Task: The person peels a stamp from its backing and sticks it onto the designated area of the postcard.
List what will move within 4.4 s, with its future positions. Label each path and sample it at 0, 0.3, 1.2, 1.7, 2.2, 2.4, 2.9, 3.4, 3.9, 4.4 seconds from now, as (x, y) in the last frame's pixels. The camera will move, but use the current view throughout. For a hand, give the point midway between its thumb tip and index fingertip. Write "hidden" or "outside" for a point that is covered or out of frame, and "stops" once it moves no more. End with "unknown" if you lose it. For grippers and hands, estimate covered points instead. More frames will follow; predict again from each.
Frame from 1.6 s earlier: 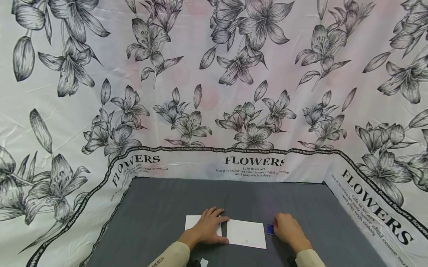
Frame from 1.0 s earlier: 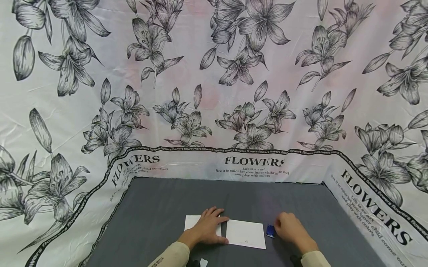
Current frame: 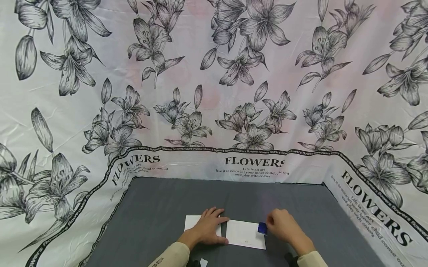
blue stamp: (263, 228) (258, 228) (251, 228) (249, 228) (246, 228) (246, 229) (243, 228) (244, 227) stops
right hand: (273, 224) (267, 223) (259, 224) (256, 223) (254, 224) (253, 225) (252, 224) (251, 227) (247, 226) (245, 227)

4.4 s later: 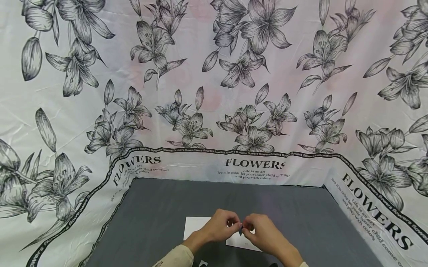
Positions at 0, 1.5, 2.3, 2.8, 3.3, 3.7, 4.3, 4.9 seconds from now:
white stamp backing paper: hidden hidden hidden (244, 227) (248, 227) (249, 234) (241, 255) (240, 265)
right hand: (245, 229) (245, 228) (247, 228) (249, 227) (254, 229) (256, 235) (249, 254) (250, 266)

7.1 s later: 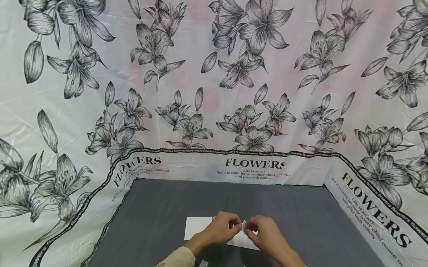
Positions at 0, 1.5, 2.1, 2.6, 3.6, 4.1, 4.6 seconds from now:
blue stamp: (243, 225) (245, 229) (250, 225) (254, 221) (259, 226) (259, 229) (259, 230)
left hand: (244, 227) (245, 225) (250, 221) (254, 218) (259, 223) stops
right hand: (249, 230) (249, 227) (255, 221) (260, 218) (265, 223) (266, 226) (267, 228)

